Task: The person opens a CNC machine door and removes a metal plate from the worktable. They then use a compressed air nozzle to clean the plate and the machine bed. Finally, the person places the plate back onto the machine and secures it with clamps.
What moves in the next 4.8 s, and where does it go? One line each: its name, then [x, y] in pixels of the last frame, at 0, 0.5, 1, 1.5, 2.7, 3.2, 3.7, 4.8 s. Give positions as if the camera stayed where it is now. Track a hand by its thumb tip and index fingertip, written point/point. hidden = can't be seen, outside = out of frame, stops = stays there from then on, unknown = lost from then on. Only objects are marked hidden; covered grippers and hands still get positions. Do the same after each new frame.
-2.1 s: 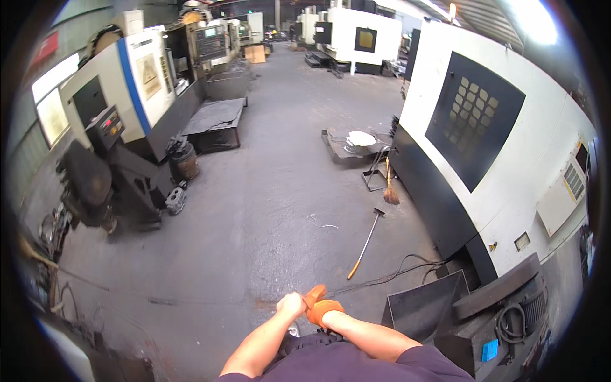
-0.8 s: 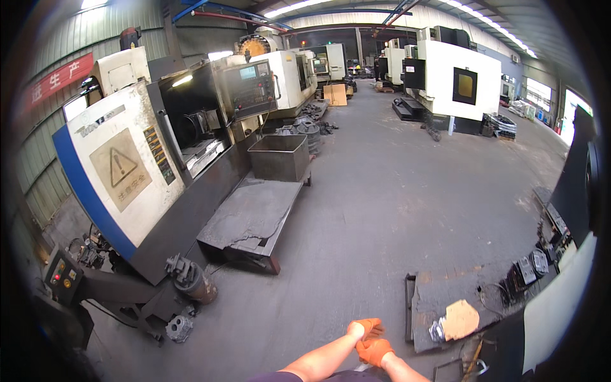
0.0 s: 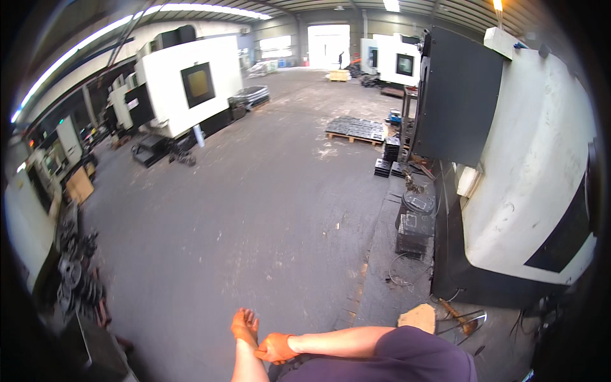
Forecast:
sliding machine door with window and handle: hidden hidden [466, 124] [466, 124] [478, 99] [463, 121] [456, 111] [462, 116]
sliding machine door with window and handle: hidden hidden [469, 131] [469, 131] [499, 116] [502, 134] stops
left hand: [239, 310]/[241, 308] [306, 230]/[307, 227] [323, 177]/[322, 177] [371, 154]/[370, 155] [470, 119]/[471, 119] [464, 118]/[465, 121] [457, 134]/[457, 135] [474, 162]/[475, 166]
right hand: [258, 354]/[274, 360] [324, 204]/[316, 210] [330, 170]/[326, 177] [393, 151]/[387, 152] [478, 127]/[478, 129] [488, 139]/[493, 146] [448, 191]/[445, 197] [483, 177]/[482, 179]

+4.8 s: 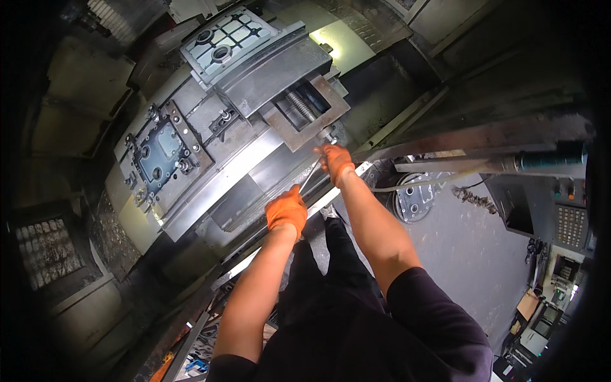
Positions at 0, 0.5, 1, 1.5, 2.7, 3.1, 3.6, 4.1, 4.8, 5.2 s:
steel combination wrench: [311, 172] [295, 176] [331, 167] hidden [392, 93] [244, 186] [187, 184] [226, 181] [152, 218] [147, 216]
left hand: [300, 196]/[295, 189] [282, 188]/[273, 189] [321, 192]/[322, 180] [266, 253]/[267, 248] [291, 245]/[291, 241] [252, 212]/[240, 204] [174, 209]/[173, 202] [239, 191]/[245, 184] [153, 241]/[149, 238] [140, 236]/[138, 232]
right hand: [316, 147]/[318, 150] [296, 166]/[291, 167] [353, 132]/[351, 128] [305, 177]/[301, 177] [387, 127]/[388, 124] [229, 201]/[237, 207] [241, 120]/[230, 108] [228, 126]/[227, 113] [243, 122]/[240, 109] [243, 120]/[239, 109]

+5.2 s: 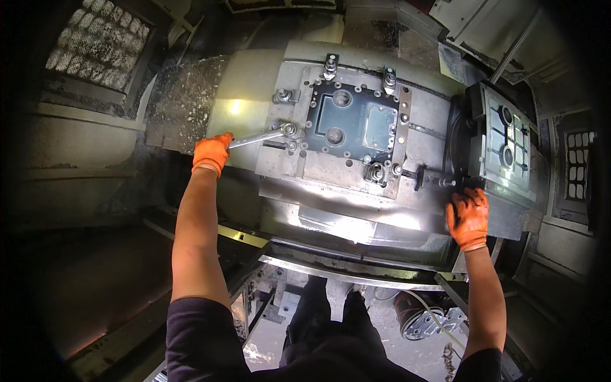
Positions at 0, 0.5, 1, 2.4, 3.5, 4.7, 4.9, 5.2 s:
steel combination wrench: [254, 139] [296, 166] [287, 80] [352, 89] [363, 108] [491, 202] stops
steel strap clamp with nut: [285, 129] [285, 129] [285, 129] [285, 129] [285, 129] [293, 129] [294, 124] [299, 127]
left hand: [225, 148]/[226, 142] [315, 191]/[307, 195] [260, 98]/[262, 90] [320, 103]/[320, 96] [352, 137]/[338, 134] [301, 135]/[297, 127] [304, 125]/[295, 122] [327, 82]/[314, 69]
right hand: [450, 206]/[456, 195] [447, 206]/[454, 195] [448, 207]/[454, 196] [447, 208]/[453, 200] [446, 207]/[453, 206] [496, 198]/[509, 201] [498, 203]/[512, 205] [497, 205]/[512, 206]

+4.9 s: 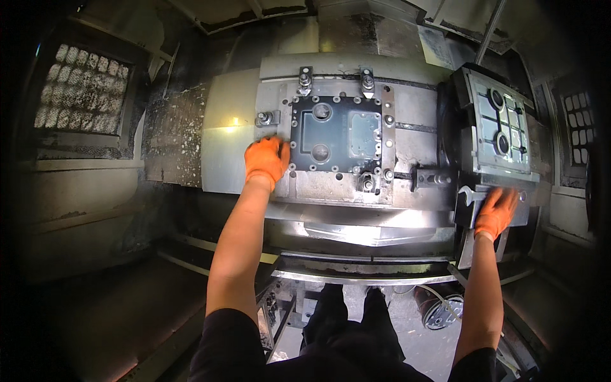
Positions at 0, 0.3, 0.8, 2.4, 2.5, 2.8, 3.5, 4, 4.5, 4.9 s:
dark metal plate with two round bores: [336, 134] [336, 134] [336, 134] [336, 134] [336, 134] [335, 134] [332, 131] [363, 163] [364, 278] [362, 284]
left hand: [288, 144]/[279, 141] [303, 96]/[288, 85] [347, 95]/[326, 88] [319, 156]/[314, 131] [319, 151]/[318, 123] [319, 151]/[331, 114] [316, 148]/[340, 112] [350, 185]/[385, 149] [351, 283]/[366, 240] [355, 297]/[352, 261]

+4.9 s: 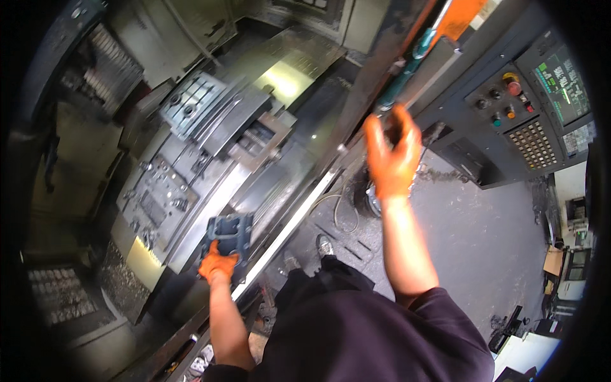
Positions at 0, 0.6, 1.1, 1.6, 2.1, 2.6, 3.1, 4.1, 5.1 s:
dark metal plate with two round bores: [227, 246] [223, 252] [220, 249] [216, 253] [214, 260] [211, 256] [195, 246] [210, 247] [195, 257]
teal air gun with long nozzle: [409, 72] [516, 166] [340, 270] [321, 270] [278, 282] [302, 262] [313, 274] [296, 275] [350, 242]
left hand: [235, 257]/[210, 242] [235, 264]/[212, 244] [231, 257]/[211, 239] [228, 261]/[209, 247] [227, 269]/[211, 249] [222, 268]/[208, 247] [210, 254]/[185, 242] [219, 261]/[204, 238] [209, 273]/[192, 251]
right hand: [371, 122]/[391, 112] [515, 129]/[517, 112] [348, 281]/[347, 282] [330, 277]/[341, 270] [291, 285]/[300, 280] [314, 266]/[324, 260] [324, 282]/[333, 275] [307, 280]/[314, 272] [353, 253]/[354, 239]

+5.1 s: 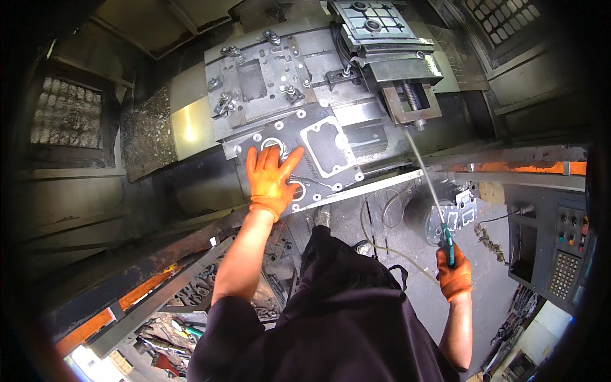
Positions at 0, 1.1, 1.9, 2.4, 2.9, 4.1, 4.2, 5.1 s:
dark metal plate with two round bores: [297, 158] [268, 164] [258, 150] [267, 163] [265, 163] [245, 151] [247, 152] [269, 164]
teal air gun with long nozzle: [448, 244] [443, 245] [429, 283] [414, 233] [380, 247] [397, 302] [396, 303] [422, 212]
left hand: [294, 184]/[302, 150] [259, 177]/[266, 143] [235, 161]/[254, 130] [240, 176]/[256, 136] [235, 178]/[252, 141] [227, 166]/[241, 134] [229, 167]/[242, 134] [241, 172]/[257, 140]
right hand: [439, 253]/[442, 243] [432, 250]/[432, 246] [425, 291]/[425, 288] [409, 246]/[415, 243] [384, 260]/[382, 233] [407, 314]/[402, 292] [407, 315]/[401, 292] [414, 225]/[419, 204]

